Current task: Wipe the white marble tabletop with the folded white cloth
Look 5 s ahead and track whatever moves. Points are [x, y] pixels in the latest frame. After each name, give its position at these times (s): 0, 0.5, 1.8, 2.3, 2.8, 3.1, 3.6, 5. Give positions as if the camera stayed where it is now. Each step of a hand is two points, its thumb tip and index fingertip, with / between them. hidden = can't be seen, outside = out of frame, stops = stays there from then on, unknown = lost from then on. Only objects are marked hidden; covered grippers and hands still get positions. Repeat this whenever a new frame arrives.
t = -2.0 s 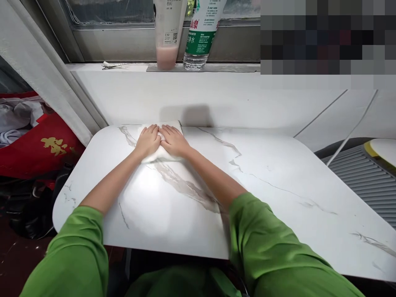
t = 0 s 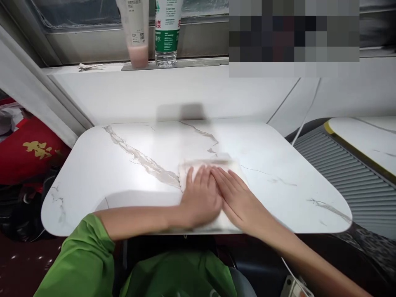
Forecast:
folded white cloth: [212, 196] [223, 171] [273, 197] [251, 160] [235, 131] [237, 137] [289, 198] [251, 187]
left hand: [217, 191]/[214, 171] [227, 169]/[227, 156] [288, 198]/[275, 174] [257, 157]/[251, 143] [238, 124]/[237, 118] [240, 134]/[238, 125] [308, 207]/[298, 180] [258, 186]/[255, 167]
right hand: [217, 195]/[209, 169] [228, 170]/[220, 149] [281, 197]/[275, 175] [256, 156]/[247, 140] [239, 126]/[235, 117] [241, 135]/[236, 123] [301, 204]/[298, 179] [258, 186]/[259, 160]

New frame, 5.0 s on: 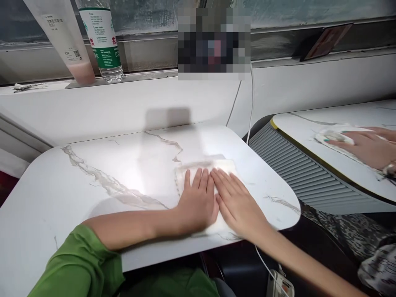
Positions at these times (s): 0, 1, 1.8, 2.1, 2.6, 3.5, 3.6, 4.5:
folded white cloth: [210, 196] [184, 142] [170, 203] [159, 151] [156, 150] [130, 172] [128, 155] [86, 246]
left hand: [216, 194]/[213, 174] [185, 140]/[185, 131] [173, 201]/[174, 180] [159, 150]/[161, 140] [154, 151]/[156, 140] [126, 172]/[131, 158] [123, 156]/[129, 145] [85, 250]/[93, 222]
right hand: [216, 194]/[212, 169] [188, 139]/[185, 130] [174, 198]/[167, 177] [162, 149]/[159, 138] [158, 149]/[155, 139] [130, 172]/[130, 158] [128, 155]/[128, 145] [89, 259]/[84, 220]

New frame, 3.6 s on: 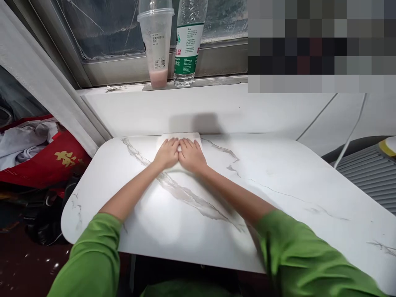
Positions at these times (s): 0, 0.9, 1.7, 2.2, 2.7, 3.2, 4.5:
folded white cloth: [179, 152] [151, 223] [151, 149] [117, 210] [112, 170] [123, 154] [146, 149]
left hand: [176, 152]/[181, 143] [149, 226]/[157, 204] [148, 149]/[153, 142] [113, 210]/[121, 191] [109, 169]/[115, 160] [121, 153]/[125, 146] [143, 147]/[149, 141]
right hand: [181, 152]/[180, 142] [150, 235]/[148, 200] [151, 149]/[152, 139] [112, 216]/[116, 189] [109, 167]/[111, 157] [123, 153]/[125, 143] [147, 148]/[147, 138]

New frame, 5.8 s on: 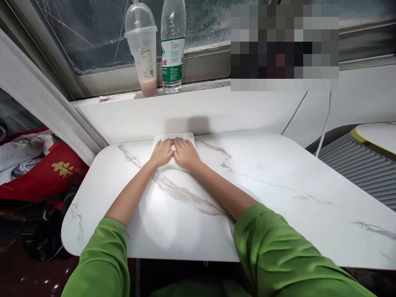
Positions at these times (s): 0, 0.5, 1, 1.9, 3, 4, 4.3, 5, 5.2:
folded white cloth: [173, 151] [223, 232] [208, 150] [289, 224] [263, 176] [277, 146] [276, 153] [269, 184] [249, 152]
left hand: [172, 152]/[176, 144] [231, 237]/[228, 209] [210, 150]/[210, 142] [331, 261]/[311, 216] [284, 189]/[273, 167] [284, 146]/[281, 135] [284, 157]/[280, 145] [276, 192]/[275, 172] [252, 153]/[253, 142]
right hand: [176, 151]/[176, 140] [228, 236]/[222, 207] [213, 147]/[208, 139] [310, 234]/[293, 202] [274, 175]/[258, 158] [281, 140]/[270, 132] [281, 152]/[272, 142] [275, 183]/[266, 164] [252, 149]/[245, 141]

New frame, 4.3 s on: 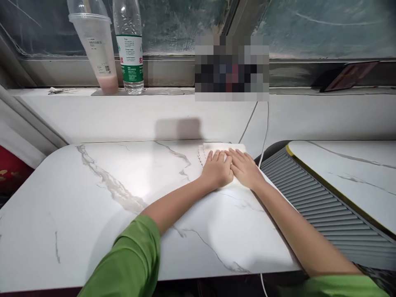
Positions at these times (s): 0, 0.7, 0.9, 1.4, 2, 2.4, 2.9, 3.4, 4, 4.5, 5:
folded white cloth: [225, 163] [213, 194] [204, 162] [199, 164] [176, 219] [170, 156] [168, 182] [148, 217] [138, 158] [108, 241] [111, 155]
left hand: [229, 168]/[228, 157] [217, 202]/[219, 182] [205, 163]/[207, 152] [198, 166]/[201, 157] [177, 222]/[183, 200] [169, 152]/[171, 145] [166, 184]/[169, 170] [147, 214]/[152, 195] [135, 155]/[138, 149] [109, 241]/[116, 213] [107, 153]/[112, 147]
right hand: [229, 163]/[224, 153] [218, 193]/[214, 175] [206, 159]/[202, 151] [201, 163]/[198, 153] [179, 218]/[177, 191] [172, 153]/[172, 145] [169, 184]/[170, 169] [150, 215]/[147, 193] [138, 158]/[139, 148] [109, 247]/[109, 216] [110, 155]/[112, 145]

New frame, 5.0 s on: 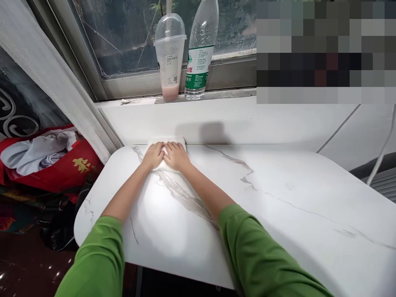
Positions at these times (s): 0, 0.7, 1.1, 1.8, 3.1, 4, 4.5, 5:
folded white cloth: [165, 154] [147, 224] [132, 189] [136, 166] [162, 161] [194, 160] [199, 165] [245, 250]
left hand: [162, 152]/[166, 147] [140, 225]/[147, 204] [128, 187]/[133, 174] [131, 165]/[136, 156] [159, 161]/[161, 153] [192, 155]/[195, 150] [198, 162]/[199, 153] [255, 256]/[251, 223]
right hand: [165, 154]/[165, 145] [143, 237]/[141, 205] [129, 189]/[130, 175] [133, 165]/[137, 154] [164, 162]/[161, 152] [198, 161]/[194, 150] [203, 167]/[200, 154] [250, 254]/[249, 220]

